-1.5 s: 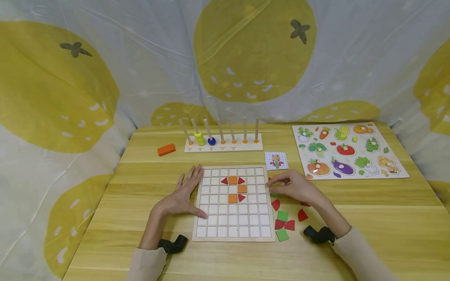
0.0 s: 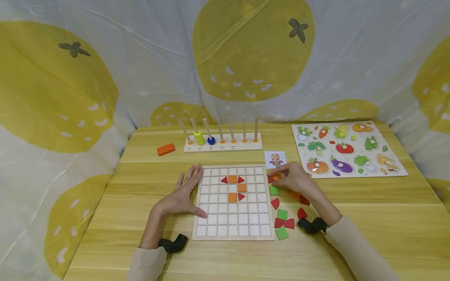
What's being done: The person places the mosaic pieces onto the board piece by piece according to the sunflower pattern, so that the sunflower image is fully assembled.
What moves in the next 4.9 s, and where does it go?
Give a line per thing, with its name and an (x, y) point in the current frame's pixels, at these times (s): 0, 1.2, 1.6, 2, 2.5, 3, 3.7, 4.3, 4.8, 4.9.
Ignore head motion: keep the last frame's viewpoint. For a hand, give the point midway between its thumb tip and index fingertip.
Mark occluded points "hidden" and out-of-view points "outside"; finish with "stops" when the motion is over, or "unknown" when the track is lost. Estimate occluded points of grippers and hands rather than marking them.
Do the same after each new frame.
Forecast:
red triangle tile: (271, 180) (273, 183) (253, 184) (229, 192) (223, 197) stops
right hand: (266, 181) (270, 184) (250, 186) (226, 196) (219, 201) (218, 200) (218, 198) (248, 187) (284, 191) (286, 192)

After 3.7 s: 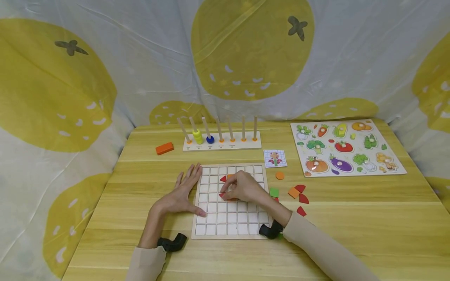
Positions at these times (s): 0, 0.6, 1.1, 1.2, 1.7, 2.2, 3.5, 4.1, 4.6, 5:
orange square tile: (294, 192) (294, 192) (294, 192) (293, 192) (292, 189) (290, 188) (227, 184) stops
right hand: (217, 197) (248, 186) (283, 190) (285, 191) (287, 191) (286, 190) (225, 187) (220, 187) (218, 186) (238, 181)

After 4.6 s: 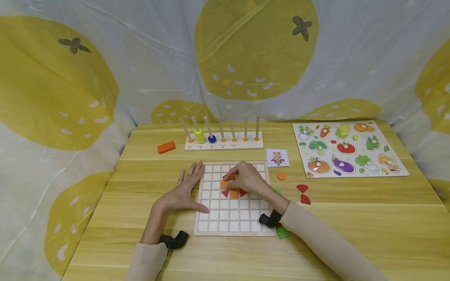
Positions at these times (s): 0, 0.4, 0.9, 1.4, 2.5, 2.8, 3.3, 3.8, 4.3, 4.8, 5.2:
green square tile: (277, 191) (277, 191) (277, 191) (277, 191) (281, 191) (282, 191) (281, 191) (280, 191) (276, 188) (244, 201) (237, 204)
right hand: (220, 185) (240, 181) (273, 189) (274, 195) (278, 192) (278, 192) (279, 193) (278, 192) (274, 189) (242, 203) (235, 206)

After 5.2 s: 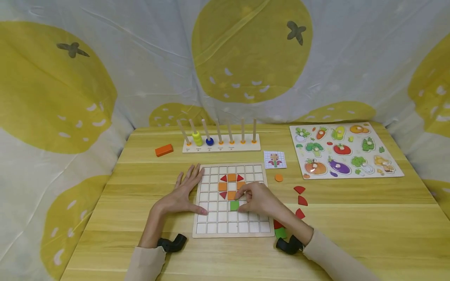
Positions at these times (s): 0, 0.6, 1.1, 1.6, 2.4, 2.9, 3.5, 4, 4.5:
green square tile: (280, 214) (280, 214) (280, 214) (280, 214) (282, 200) (281, 197) (243, 210) (232, 215) (232, 216)
right hand: (232, 208) (229, 207) (232, 204) (270, 203) (278, 202) (279, 199) (241, 212) (230, 218) (229, 218)

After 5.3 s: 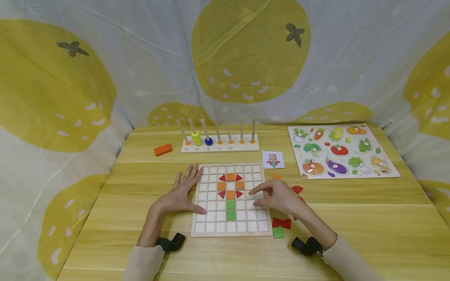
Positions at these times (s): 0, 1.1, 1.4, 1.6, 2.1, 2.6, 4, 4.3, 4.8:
orange round tile: (276, 177) (276, 177) (276, 177) (277, 178) (278, 180) (263, 181) (230, 185) stops
right hand: (248, 201) (268, 191) (271, 180) (272, 180) (274, 181) (258, 183) (225, 186) (233, 183) (266, 190)

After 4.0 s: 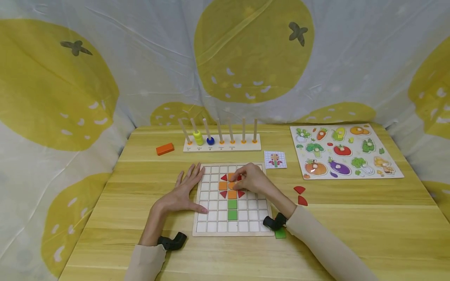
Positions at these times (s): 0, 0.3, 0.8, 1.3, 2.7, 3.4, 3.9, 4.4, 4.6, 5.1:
red quarter-circle tile: (273, 191) (273, 191) (273, 191) (274, 192) (278, 191) (277, 193) (277, 192) (278, 190) (276, 187) (247, 202)
right hand: (227, 186) (235, 183) (267, 190) (268, 194) (276, 194) (272, 194) (275, 193) (276, 191) (273, 189) (245, 204)

